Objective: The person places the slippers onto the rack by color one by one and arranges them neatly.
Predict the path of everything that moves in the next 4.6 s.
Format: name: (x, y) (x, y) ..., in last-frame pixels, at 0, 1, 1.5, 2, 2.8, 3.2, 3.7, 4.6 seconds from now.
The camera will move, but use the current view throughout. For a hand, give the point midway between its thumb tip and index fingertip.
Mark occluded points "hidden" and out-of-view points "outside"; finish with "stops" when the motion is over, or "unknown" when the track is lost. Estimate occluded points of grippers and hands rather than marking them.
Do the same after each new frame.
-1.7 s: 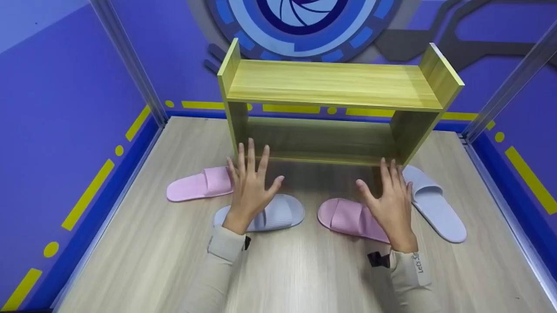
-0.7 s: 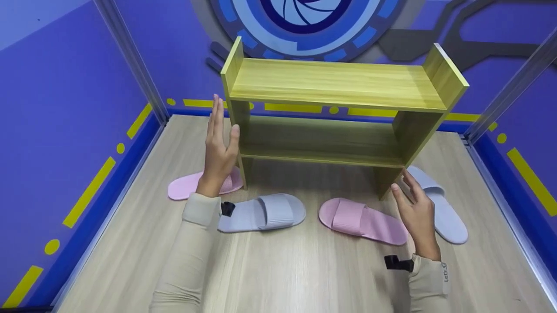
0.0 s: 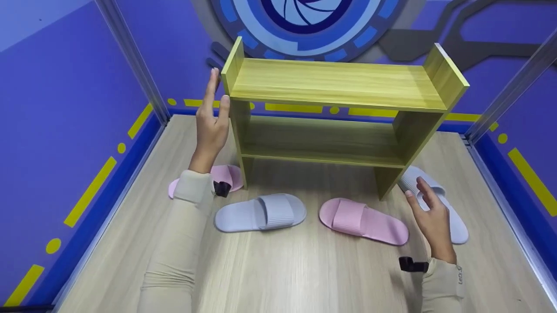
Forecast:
left hand: (225, 88) (231, 75) stops
right hand: (415, 188) (432, 197) (440, 203) (441, 208) (447, 220) (449, 222) (447, 223) (455, 227)

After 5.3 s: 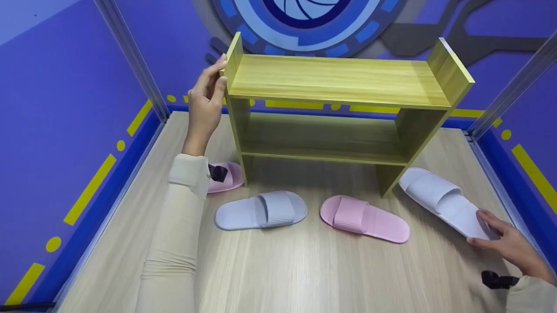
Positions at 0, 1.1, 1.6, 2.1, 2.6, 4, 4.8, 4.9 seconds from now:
pale blue-white slipper: (447, 205) (456, 213) (449, 211) (434, 205) (422, 193) (402, 159) (394, 143) (393, 139)
right hand: (474, 226) (490, 232) (482, 229) (467, 221) (457, 208) (445, 179) (442, 166) (442, 163)

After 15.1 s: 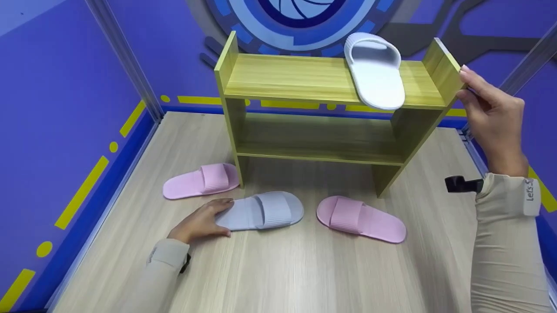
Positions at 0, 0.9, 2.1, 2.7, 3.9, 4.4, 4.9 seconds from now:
pale blue-white slipper: (257, 211) (257, 210) (270, 196) (282, 190) (286, 168) (288, 158) (290, 148)
left hand: (235, 221) (234, 216) (245, 204) (253, 198) (254, 178) (253, 167) (252, 159)

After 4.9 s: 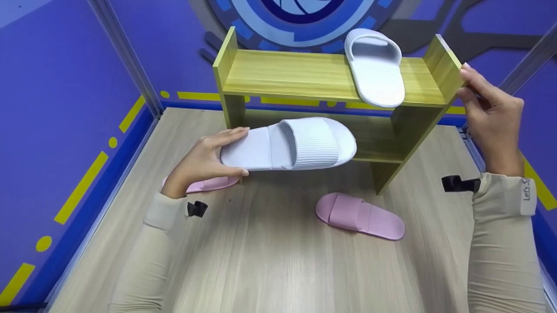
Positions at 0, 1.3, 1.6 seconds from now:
pale blue-white slipper: (288, 145) (285, 116) (281, 109)
left hand: (251, 156) (245, 131) (243, 126)

